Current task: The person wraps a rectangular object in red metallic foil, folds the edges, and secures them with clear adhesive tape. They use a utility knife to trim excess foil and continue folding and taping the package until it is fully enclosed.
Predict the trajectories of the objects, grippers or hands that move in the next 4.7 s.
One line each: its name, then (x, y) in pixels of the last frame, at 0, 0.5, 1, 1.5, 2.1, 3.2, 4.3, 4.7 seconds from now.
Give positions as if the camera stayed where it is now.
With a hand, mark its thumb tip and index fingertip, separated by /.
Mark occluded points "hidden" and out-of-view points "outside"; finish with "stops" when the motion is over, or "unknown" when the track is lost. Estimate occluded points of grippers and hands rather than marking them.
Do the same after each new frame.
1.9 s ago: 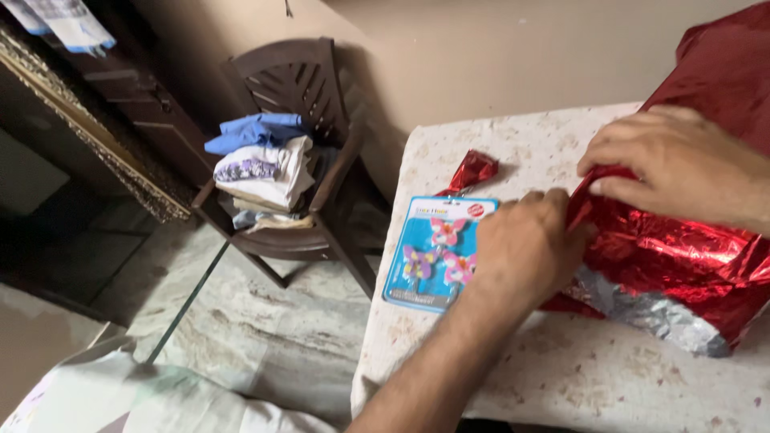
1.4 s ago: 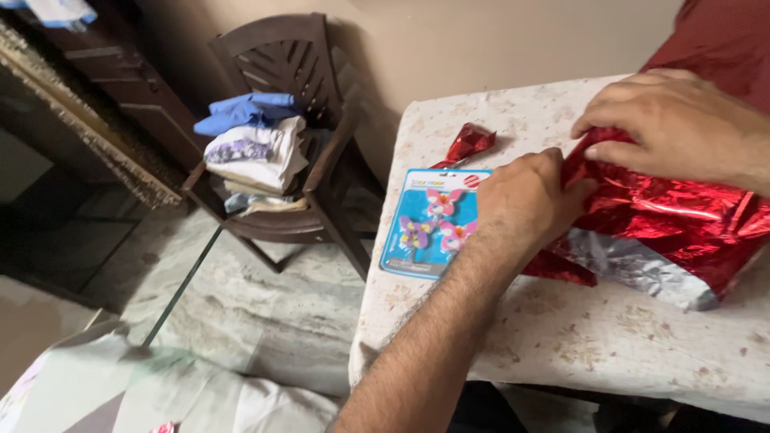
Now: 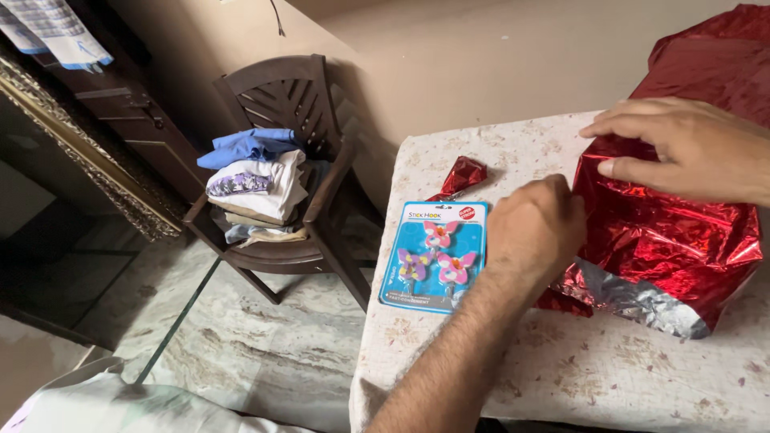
box wrapped in red metallic foil: (680, 168) (678, 163) (677, 164) (676, 166) (677, 168) (672, 149) (681, 141) (678, 143)
left hand: (575, 198)/(562, 204) (620, 217)/(607, 217) (631, 249)/(625, 242) (623, 295)/(585, 267) (619, 276)/(600, 255) (667, 285)/(633, 254) (625, 224)/(618, 210) (612, 238)/(595, 232)
right hand: (597, 171)/(590, 132) (592, 180)/(587, 147) (597, 198)/(578, 141) (594, 200)/(576, 145) (593, 203)/(578, 147) (601, 201)/(567, 167) (649, 222)/(620, 195) (644, 215)/(616, 191)

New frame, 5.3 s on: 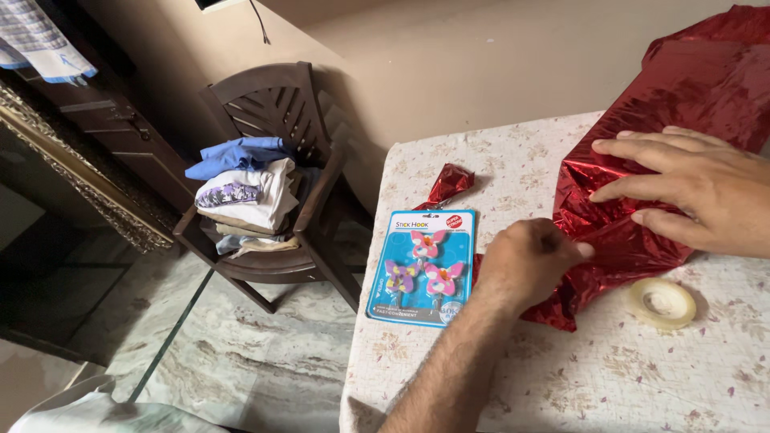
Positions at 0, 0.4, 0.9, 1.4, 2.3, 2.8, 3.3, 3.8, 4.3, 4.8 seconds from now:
box wrapped in red metallic foil: (667, 144) (666, 141) (666, 142) (668, 145) (665, 155) (659, 157) stops
left hand: (587, 254)/(562, 255) (636, 238)/(596, 211) (601, 222)/(588, 217) (574, 189)/(575, 155) (581, 236)/(633, 194) (625, 221)/(626, 192) (666, 338)/(637, 296) (662, 341)/(661, 316) (666, 356)/(648, 329) (682, 364)/(653, 333)
right hand: (639, 216)/(598, 195) (640, 213)/(607, 183) (610, 224)/(580, 143) (623, 217)/(614, 140) (670, 241)/(673, 146) unknown

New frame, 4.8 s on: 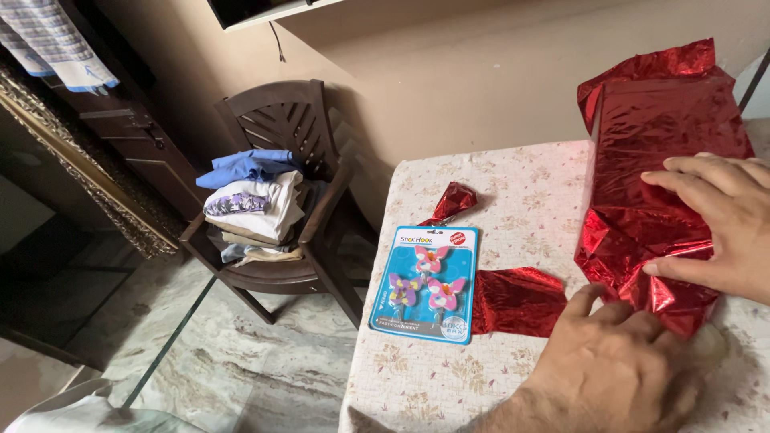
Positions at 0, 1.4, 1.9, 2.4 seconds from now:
left hand: (686, 389)/(658, 357) (686, 360)/(690, 338) (621, 258)/(630, 230) (621, 255)/(630, 211)
right hand: (652, 263)/(654, 172) (710, 285)/(705, 272) unknown

